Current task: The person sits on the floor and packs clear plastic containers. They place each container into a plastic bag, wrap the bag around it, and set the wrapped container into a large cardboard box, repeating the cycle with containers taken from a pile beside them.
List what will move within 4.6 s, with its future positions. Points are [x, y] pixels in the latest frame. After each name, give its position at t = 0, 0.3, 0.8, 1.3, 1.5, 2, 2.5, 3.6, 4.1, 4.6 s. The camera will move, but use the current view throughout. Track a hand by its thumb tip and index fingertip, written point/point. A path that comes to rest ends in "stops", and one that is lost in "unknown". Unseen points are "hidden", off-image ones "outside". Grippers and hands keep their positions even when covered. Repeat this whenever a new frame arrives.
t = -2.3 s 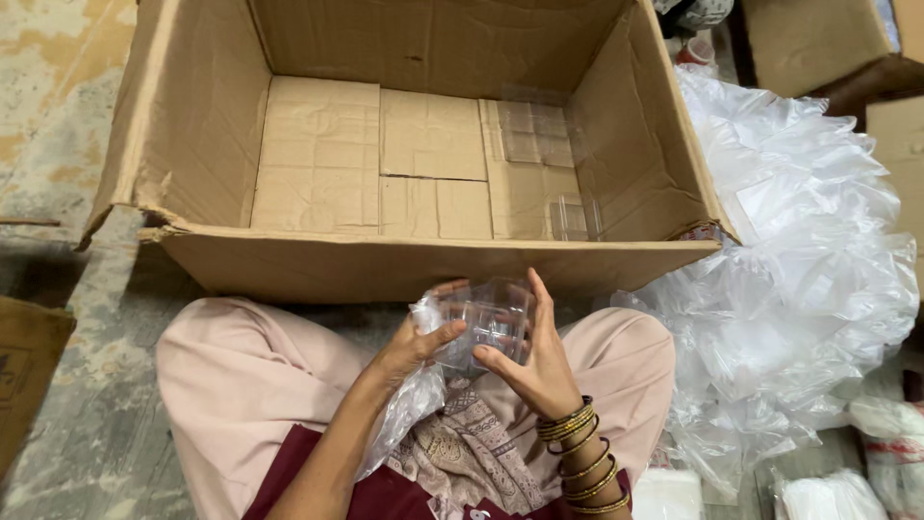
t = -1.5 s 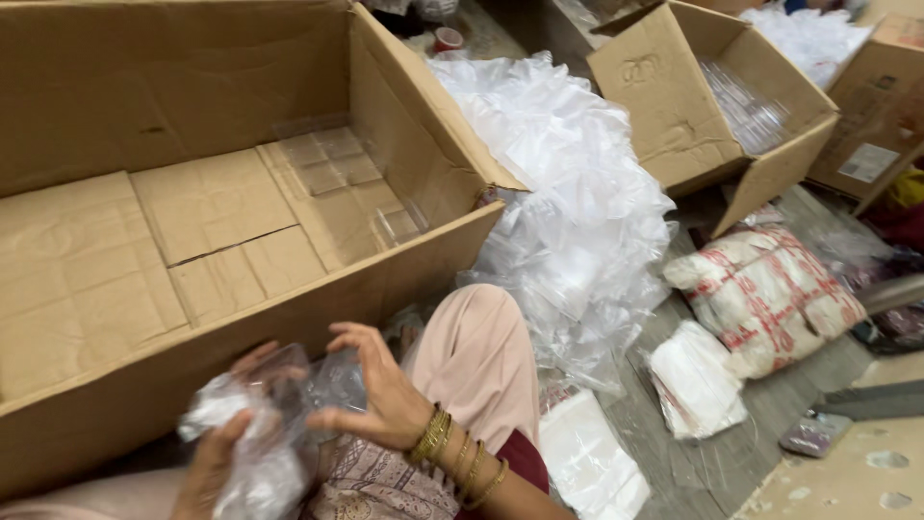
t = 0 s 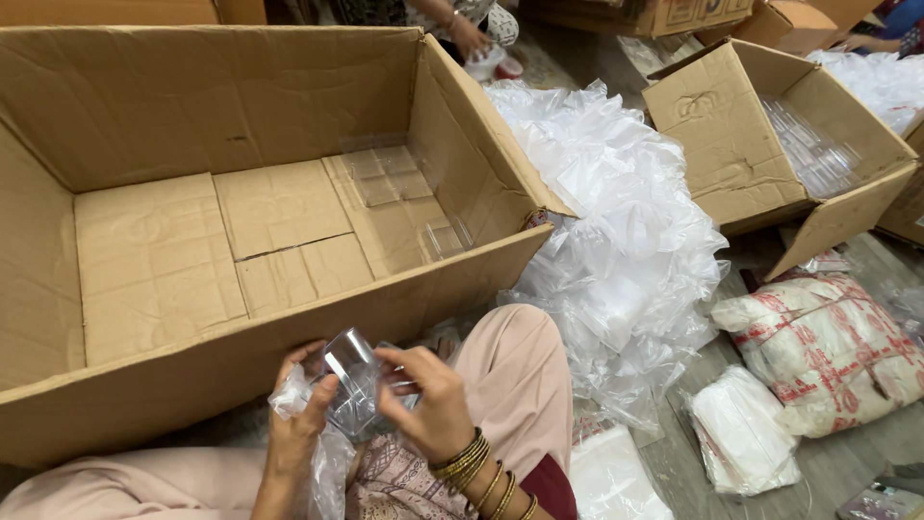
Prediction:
bunch of clear plastic bags: [318, 448] [319, 450] [336, 472] [334, 479] [332, 479] [334, 481] [331, 480] [343, 480] [322, 484] [332, 483]
clear plastic container: [355, 383] [356, 390] [380, 384] [374, 390] [374, 390] [376, 388] [376, 387] [377, 381] [372, 382] [367, 381]
left hand: [333, 379]/[322, 348] [342, 397]/[332, 350] [342, 380]/[367, 354] [336, 375]/[363, 351] [331, 382]/[360, 353] [341, 377]/[361, 353] [339, 380]/[361, 353] [324, 369]/[351, 341] [350, 401]/[348, 334] [324, 378]/[357, 336]
right hand: [383, 388]/[377, 350] [335, 440]/[359, 396] [359, 422]/[374, 337] [363, 435]/[373, 349] [364, 436]/[372, 349] [369, 429]/[379, 342] [362, 432]/[372, 346] [371, 427]/[371, 342] [365, 425]/[381, 371] [359, 423]/[365, 340]

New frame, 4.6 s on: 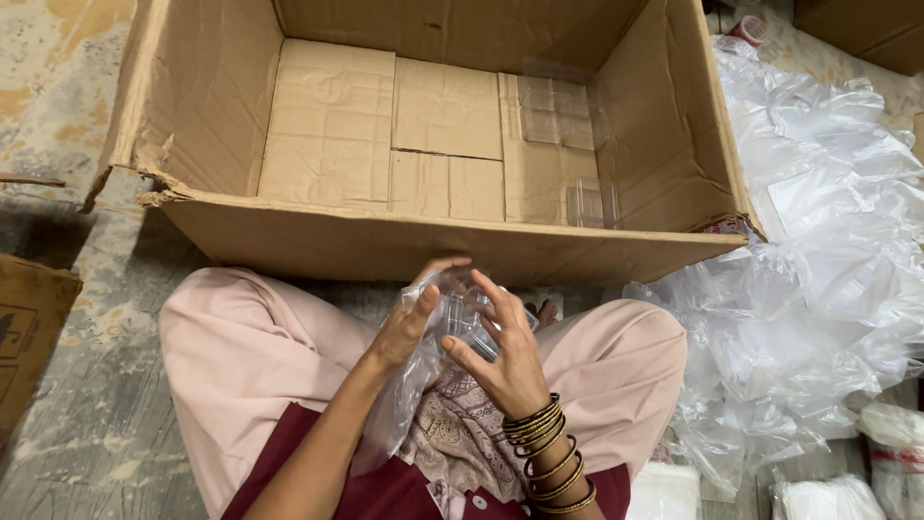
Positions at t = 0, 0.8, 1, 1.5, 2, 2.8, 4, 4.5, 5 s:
bunch of clear plastic bags: [403, 383] [405, 382] [406, 382] [409, 381] [406, 360] [413, 406] [433, 425] [462, 375] [413, 332]
clear plastic container: [465, 311] [462, 311] [462, 310] [468, 310] [507, 322] [522, 321] [522, 321] [522, 321] [466, 331]
clear plastic bag: hidden hidden hidden hidden hidden hidden [467, 402] [484, 371] [440, 330]
left hand: [431, 291]/[468, 264] [434, 291]/[462, 267] [434, 292]/[461, 266] [425, 302]/[464, 263] [436, 292]/[450, 279] [443, 332]/[449, 340] [432, 364]/[445, 359] [465, 324]/[458, 283] [434, 293]/[439, 283]
right hand: [444, 345]/[476, 272] [439, 347]/[473, 277] [436, 348]/[473, 277] [435, 359]/[486, 272] [522, 329]/[554, 279] [498, 371]/[502, 352] [518, 363]/[501, 376] [527, 347]/[521, 320] [493, 320]/[482, 297]

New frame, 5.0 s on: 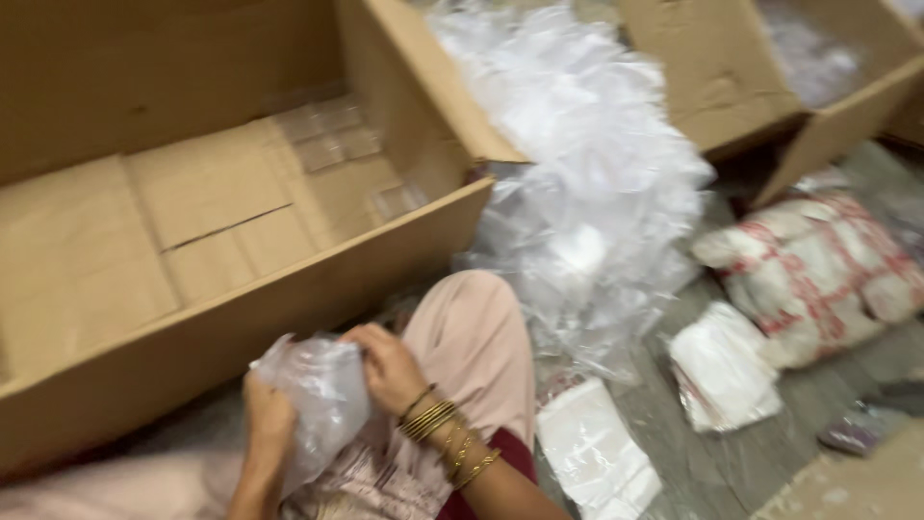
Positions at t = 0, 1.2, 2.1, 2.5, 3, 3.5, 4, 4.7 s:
bunch of clear plastic bags: [296, 412] [270, 468] [294, 421] [289, 421] [298, 432] [288, 428] [292, 430] [282, 425]
clear plastic container: hidden [360, 365] [370, 356] [362, 360] [340, 370] [331, 372] [329, 374] [344, 360]
clear plastic bag: [323, 393] [570, 149] hidden hidden hidden hidden hidden hidden
left hand: [302, 360]/[306, 347] [313, 404]/[300, 412] [274, 376]/[291, 375] [271, 371]/[274, 380] [300, 385]/[295, 339] [284, 381]/[289, 344] [297, 379]/[292, 347] [264, 372]/[278, 357]
right hand: [366, 354]/[342, 340] [546, 182]/[571, 155] [355, 386]/[343, 337] [355, 385]/[355, 340] [333, 406]/[352, 371] [332, 393]/[327, 327] [321, 408]/[320, 338] [334, 394]/[351, 328]

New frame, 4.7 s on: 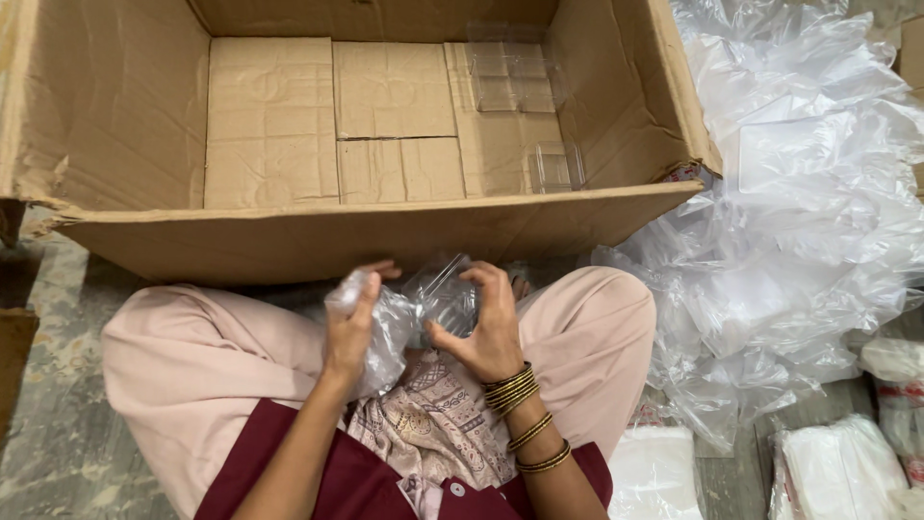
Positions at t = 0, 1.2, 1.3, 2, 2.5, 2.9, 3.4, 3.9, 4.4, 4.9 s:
bunch of clear plastic bags: [375, 332] [406, 358] [404, 359] [409, 342] [394, 356] [379, 364] [377, 348] [411, 356] [401, 331] [394, 331]
clear plastic container: [442, 299] [450, 293] [450, 293] [450, 293] [427, 324] [424, 331] [479, 337] [596, 255] [449, 274] [402, 308]
left hand: [379, 281]/[391, 272] [412, 310]/[420, 304] [409, 313]/[418, 305] [419, 317]/[423, 280] [416, 288]/[419, 284] [405, 287]/[414, 300] [394, 293]/[397, 310] [414, 310]/[449, 296] [412, 304]/[423, 260] [402, 314]/[384, 268]
right hand: [428, 327]/[465, 274] [449, 318]/[447, 333] [451, 319]/[449, 333] [482, 312]/[481, 281] [461, 312]/[457, 284] [455, 308]/[442, 292] [563, 299]/[549, 306] [699, 239]/[688, 252] [468, 272]/[466, 240] [408, 344]/[428, 297]

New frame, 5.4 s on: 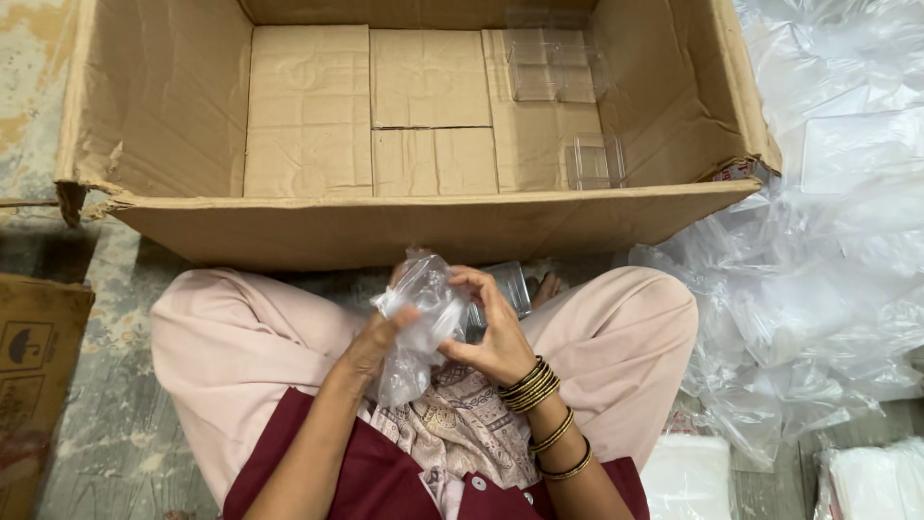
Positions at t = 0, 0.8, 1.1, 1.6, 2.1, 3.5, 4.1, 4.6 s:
bunch of clear plastic bags: [413, 332] [411, 328] [409, 331] [409, 329] [408, 319] [389, 325] [403, 371] [411, 363]
clear plastic container: [502, 289] [502, 289] [502, 289] [502, 289] [502, 289] [471, 304] [455, 284] [455, 284]
left hand: [409, 308]/[427, 282] [436, 318]/[426, 261] [432, 318]/[425, 264] [426, 307]/[420, 264] [404, 302]/[417, 257] [438, 307]/[440, 296] [466, 316]/[465, 295] [468, 317]/[469, 290]
right hand: [442, 345]/[455, 285] [432, 339]/[445, 263] [431, 341]/[445, 265] [426, 342]/[445, 264] [430, 327]/[450, 261] [487, 327]/[510, 261] [577, 174]/[600, 148] [544, 92]/[570, 6]

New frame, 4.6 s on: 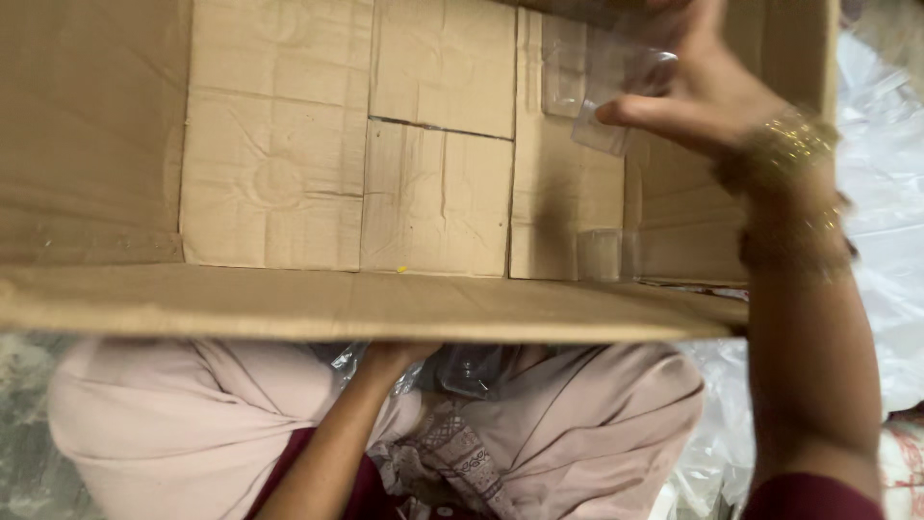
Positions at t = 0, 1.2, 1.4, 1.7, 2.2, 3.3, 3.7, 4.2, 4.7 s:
bunch of clear plastic bags: [368, 365] [386, 390] [380, 367] [382, 331] [394, 396] [425, 454] [435, 454] [464, 388] [425, 375]
clear plastic container: [603, 256] [611, 258] [592, 216] [603, 257] [483, 363] [517, 378] [517, 378] [517, 378] [486, 385]
clear plastic bag: hidden hidden hidden hidden hidden hidden [453, 429] [488, 375] [461, 362]
left hand: [435, 321]/[438, 291] [446, 332]/[443, 299] [456, 322]/[453, 285] [443, 310]/[447, 281] [394, 314]/[423, 312] [452, 418]/[457, 392] [438, 406]/[448, 384] [454, 354]/[457, 338] [446, 312]/[441, 324]
right hand: [602, 146]/[647, 35] [623, 276]/[593, 225] [596, 204]/[596, 176] [620, 285]/[696, 156] [483, 374]/[499, 326] [469, 407]/[460, 402] [506, 394]/[491, 404] [546, 373]/[556, 337] [514, 351]/[510, 321]

